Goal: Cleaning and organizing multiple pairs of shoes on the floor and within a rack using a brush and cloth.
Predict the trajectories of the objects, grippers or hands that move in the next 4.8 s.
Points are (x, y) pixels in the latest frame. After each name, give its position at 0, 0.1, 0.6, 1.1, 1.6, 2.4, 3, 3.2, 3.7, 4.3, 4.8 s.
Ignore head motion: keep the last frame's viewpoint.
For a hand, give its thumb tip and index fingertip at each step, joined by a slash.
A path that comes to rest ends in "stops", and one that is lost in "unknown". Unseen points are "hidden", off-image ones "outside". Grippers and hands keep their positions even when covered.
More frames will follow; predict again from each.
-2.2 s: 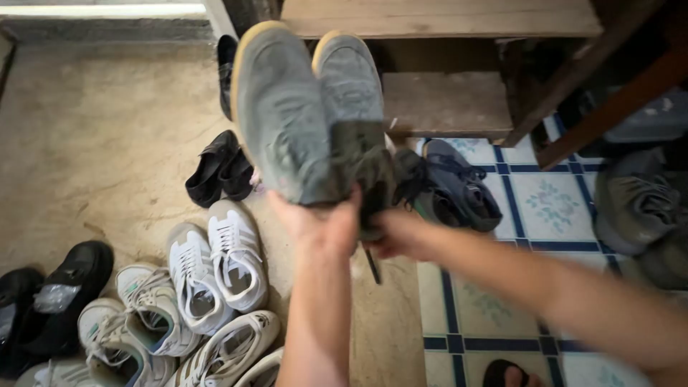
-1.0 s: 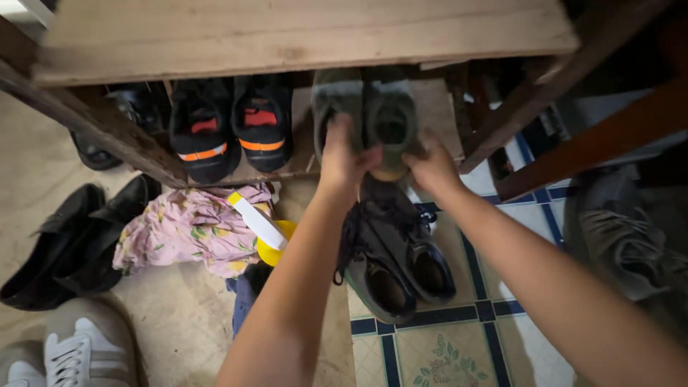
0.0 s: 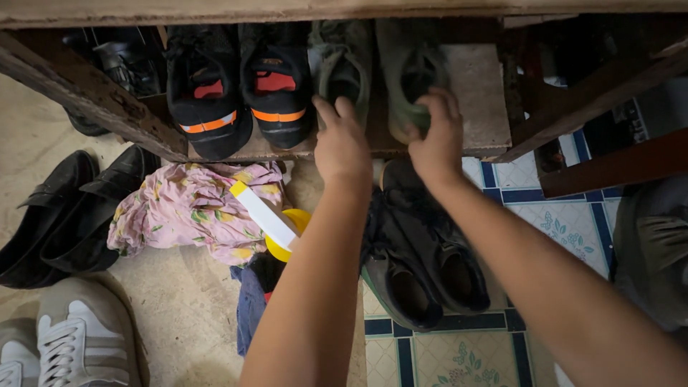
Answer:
olive green suede sneaker: (342, 67) (343, 69) (339, 108) stops
olive green suede sneaker: (414, 73) (406, 76) (392, 100) stops
navy sneaker with gum sole: (396, 269) (396, 269) (374, 238) (350, 299) outside outside outside outside outside outside (223, 373)
navy sneaker with gum sole: (441, 245) (441, 245) (428, 227) (410, 297) outside (272, 365) outside stops
dark blue cloth: (254, 301) (254, 301) (254, 301) (254, 301) (254, 301) (254, 301) (254, 301) (254, 301) (254, 301) (289, 318) (294, 376)
left hand: (349, 132)/(339, 107) (351, 134)/(340, 99) (401, 237)/(378, 222) (351, 353)/(346, 309) outside (151, 344)/(180, 318) (144, 324)/(191, 308) (79, 352)/(169, 310) (88, 354)/(171, 313) outside/(278, 377) (201, 326)/(210, 325)
right hand: (418, 129)/(426, 102) (409, 126)/(412, 99) (413, 224)/(429, 175) (423, 314)/(427, 261) outside/(335, 352) (324, 279)/(334, 268) outside/(247, 385) outside outside (298, 288)/(292, 262) (297, 304)/(323, 280)

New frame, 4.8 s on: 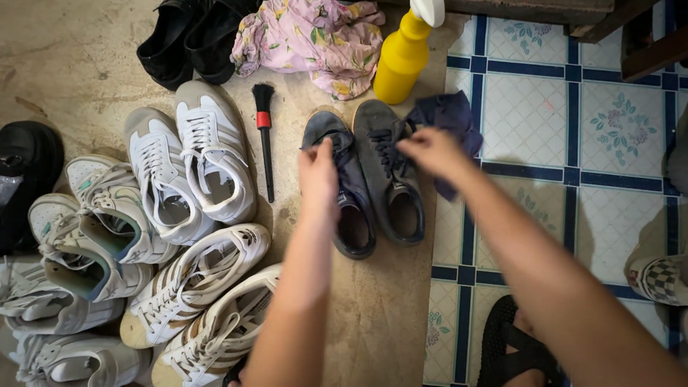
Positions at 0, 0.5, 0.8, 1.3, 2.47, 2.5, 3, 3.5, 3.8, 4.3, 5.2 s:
navy sneaker with gum sole: (340, 183) (331, 197) (323, 175) (289, 94) (315, 143) (309, 142) (272, 128) (322, 169) (310, 148) (308, 163) (308, 163)
navy sneaker with gum sole: (388, 172) (376, 183) (369, 163) (391, 79) (384, 175) (386, 168) (399, 138) (379, 155) (370, 160) (362, 148) (382, 142)
dark blue cloth: (448, 131) (448, 131) (448, 131) (448, 131) (448, 131) (448, 131) (448, 131) (448, 131) (448, 131) (444, 131) (384, 129)
left hand: (327, 140)/(325, 149) (322, 176)/(313, 185) (305, 162)/(292, 164) (273, 121)/(256, 97) (282, 160)/(281, 132) (276, 152)/(275, 127) (248, 144)/(244, 126) (296, 143)/(264, 129) (344, 150)/(325, 140) (385, 183)/(351, 161) (390, 206)/(337, 148)
right hand: (398, 146)/(414, 138) (377, 184)/(399, 151) (382, 166)/(396, 131) (399, 110)/(403, 60) (393, 158)/(385, 148) (397, 151)/(389, 139) (414, 106)/(401, 102) (400, 146)/(407, 117) (397, 158)/(395, 138) (431, 172)/(445, 132) (390, 144)/(371, 131)

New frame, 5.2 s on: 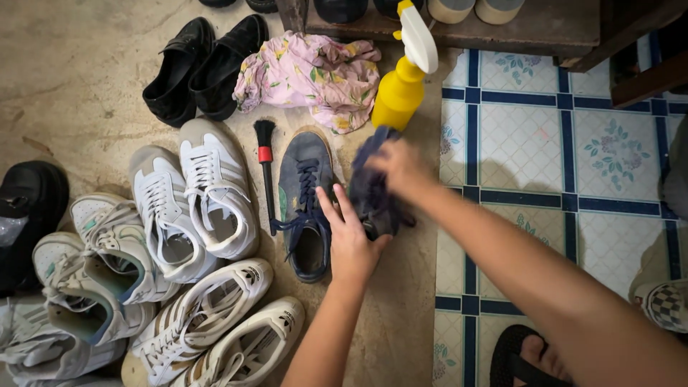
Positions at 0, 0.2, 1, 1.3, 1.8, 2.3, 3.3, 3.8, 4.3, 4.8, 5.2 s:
navy sneaker with gum sole: (374, 204) (375, 208) (375, 199) (371, 211) (372, 207) (359, 205) (368, 203) (369, 199) (359, 202) (360, 191) (354, 207)
dark blue cloth: (378, 167) (381, 154) (415, 149) (389, 166) (392, 163) (394, 184) (472, 149) (423, 181) (429, 167) (358, 283) (387, 169)
left hand: (389, 240)/(333, 187) (389, 239)/(327, 185) (386, 237)/(344, 183) (380, 236)/(343, 184) (383, 235)/(349, 188) (362, 213)/(333, 189) (341, 200)/(339, 194) (325, 197)/(333, 202) (324, 198)/(336, 202) (318, 202)/(331, 204) (322, 203)/(331, 209)
right hand: (386, 174)/(367, 163) (376, 183)/(362, 172) (400, 163)/(401, 130) (369, 194)/(365, 178) (385, 175)/(376, 156) (396, 197)/(376, 181) (474, 140)/(483, 116) (421, 177)/(402, 149) (424, 163)/(401, 140) (321, 285)/(304, 264) (390, 153)/(389, 136)

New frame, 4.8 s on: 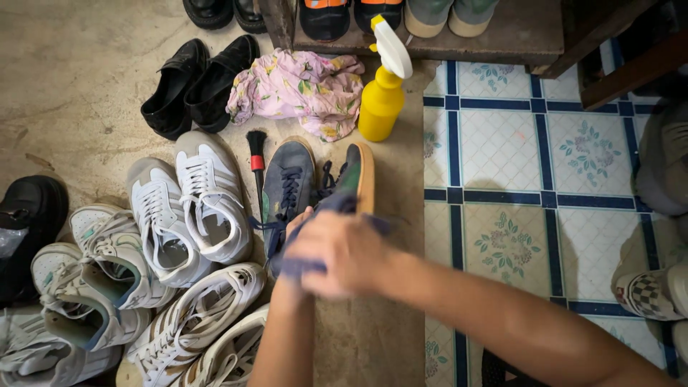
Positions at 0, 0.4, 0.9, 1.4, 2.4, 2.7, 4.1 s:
navy sneaker with gum sole: (349, 193) (345, 210) (353, 207) (410, 190) (375, 186) (369, 182) (384, 194)
dark blue cloth: (317, 236) (360, 158) (361, 155) (515, 104) (418, 137) (362, 184) (492, 157)
left hand: (310, 204)/(323, 207) (314, 206)/(323, 212) (316, 209)/(321, 217) (406, 245)/(397, 212) (355, 241)/(344, 210) (354, 242)/(347, 218) (352, 252)/(346, 206)
right hand: (307, 274)/(291, 255) (372, 154)/(372, 138) (373, 154)/(371, 137) (518, 88)/(519, 80) (414, 164)/(409, 137) (368, 198)/(351, 192) (499, 146)/(497, 134)

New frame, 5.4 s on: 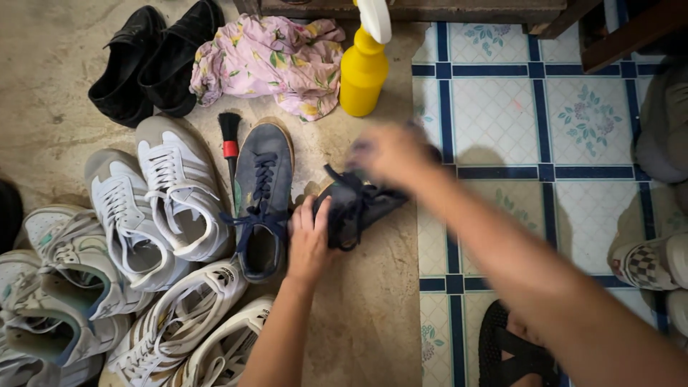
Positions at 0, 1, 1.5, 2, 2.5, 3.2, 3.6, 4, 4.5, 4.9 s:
navy sneaker with gum sole: (263, 199) (263, 199) (263, 199) (263, 199) (263, 199) (263, 199) (263, 199) (258, 185) (308, 193) (313, 199)
navy sneaker with gum sole: (371, 196) (377, 185) (360, 186) (354, 175) (354, 173) (351, 167) (404, 106) (413, 108) stops
dark blue cloth: (371, 151) (323, 207) (380, 155) (388, 139) (344, 178) (360, 137) (392, 136) (300, 171) (308, 146) (287, 212)
left hand: (343, 249)/(326, 197) (341, 231)/(306, 193) (349, 237)/(294, 192) (354, 232)/(291, 186) (350, 232)/(295, 187) (345, 230)/(285, 192) (315, 205)/(286, 193) (243, 213)/(252, 205) (277, 208)/(298, 213) (242, 215)/(289, 208)
right hand: (348, 161)/(358, 152) (316, 214)/(325, 205) (357, 196)/(354, 186) (388, 154)/(398, 138) (351, 198)/(347, 196) (344, 168)/(340, 163) (376, 174)/(385, 164) (316, 169)/(296, 152) (314, 161)/(297, 130) (307, 208)/(292, 208)

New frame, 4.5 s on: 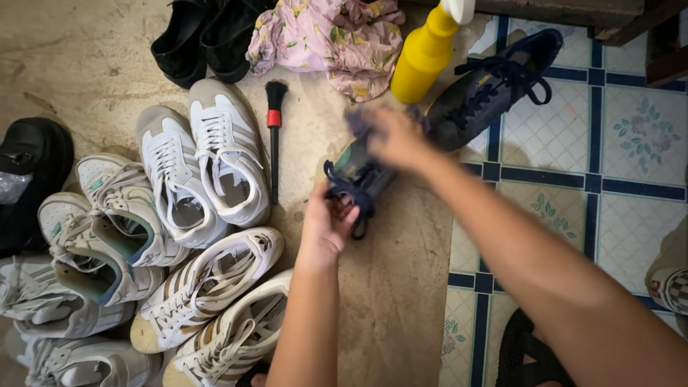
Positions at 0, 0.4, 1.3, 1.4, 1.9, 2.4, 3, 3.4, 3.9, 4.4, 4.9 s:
navy sneaker with gum sole: (363, 172) (371, 178) (362, 177) (354, 173) (347, 169) (348, 172) (349, 164) (352, 186) (363, 182) (371, 182) (373, 186)
dark blue cloth: (371, 124) (338, 188) (427, 126) (408, 154) (387, 125) (386, 171) (330, 192) (418, 111) (376, 159) (403, 163) (401, 139)
left hand: (327, 183)/(345, 191) (297, 184)/(339, 185) (295, 185)/(340, 184) (295, 185)/(333, 188) (292, 186)/(325, 185) (296, 186)/(333, 183) (318, 186)/(329, 182) (304, 172)/(321, 194) (289, 150)/(331, 160) (311, 150)/(327, 163) (303, 160)/(333, 166)
right hand: (374, 140)/(363, 105) (358, 187)/(344, 185) (424, 143)/(425, 125) (397, 166)/(412, 150) (383, 147)/(355, 128) (380, 150)/(368, 132) (348, 208)/(337, 188) (429, 136)/(421, 104) (390, 177)/(380, 165) (408, 192)/(401, 177) (409, 159)/(396, 150)

